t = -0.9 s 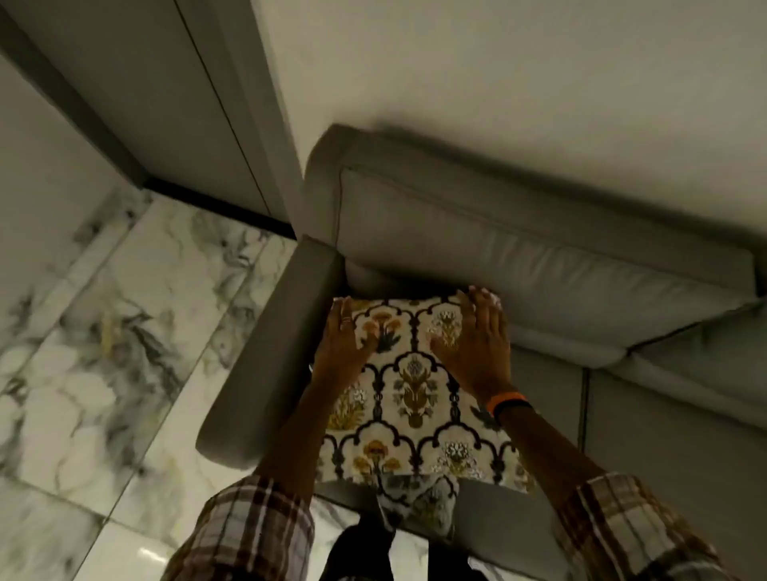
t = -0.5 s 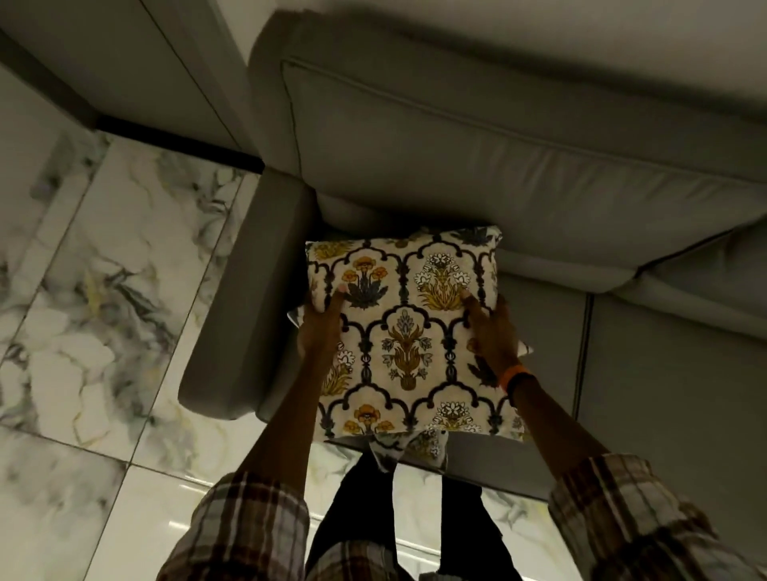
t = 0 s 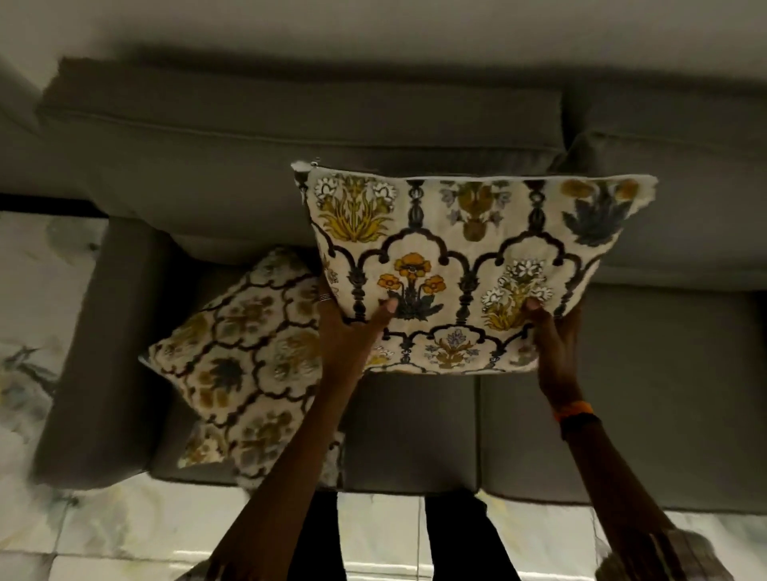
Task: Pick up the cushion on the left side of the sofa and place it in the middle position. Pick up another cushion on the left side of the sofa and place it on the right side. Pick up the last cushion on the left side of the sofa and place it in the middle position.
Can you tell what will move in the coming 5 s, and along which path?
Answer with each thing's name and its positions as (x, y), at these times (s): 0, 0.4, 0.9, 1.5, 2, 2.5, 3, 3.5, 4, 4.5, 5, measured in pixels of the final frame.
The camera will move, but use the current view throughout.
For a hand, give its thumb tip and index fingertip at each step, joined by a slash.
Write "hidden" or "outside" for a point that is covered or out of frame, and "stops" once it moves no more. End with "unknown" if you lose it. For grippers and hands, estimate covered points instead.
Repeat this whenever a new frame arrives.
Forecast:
floral patterned cushion: (455, 278) (495, 294) (505, 278) (486, 281) stops
floral patterned cushion: (249, 363) (249, 363) (249, 363) (287, 362) (280, 357) (550, 323) outside outside outside outside hidden
floral patterned cushion: (204, 446) (204, 446) (204, 446) (204, 446) (204, 446) (204, 446) (204, 446) (204, 446) (204, 446) (204, 446) (282, 392)
left hand: (397, 304)/(341, 273) (466, 314)/(427, 275) (472, 302)/(428, 270) (268, 350)/(227, 339) (183, 362)/(166, 379) (507, 352)/(453, 325) outside (757, 326)/(704, 276) (753, 326)/(731, 290) (565, 379)/(543, 343) (267, 381)/(224, 367)
right hand: (533, 304)/(561, 277) (537, 327)/(558, 287) (547, 311)/(568, 285) (323, 313)/(338, 296) (305, 300)/(314, 286) (662, 353)/(654, 331) outside/(734, 332) outside outside (581, 388)/(589, 371) (338, 372)/(357, 360)

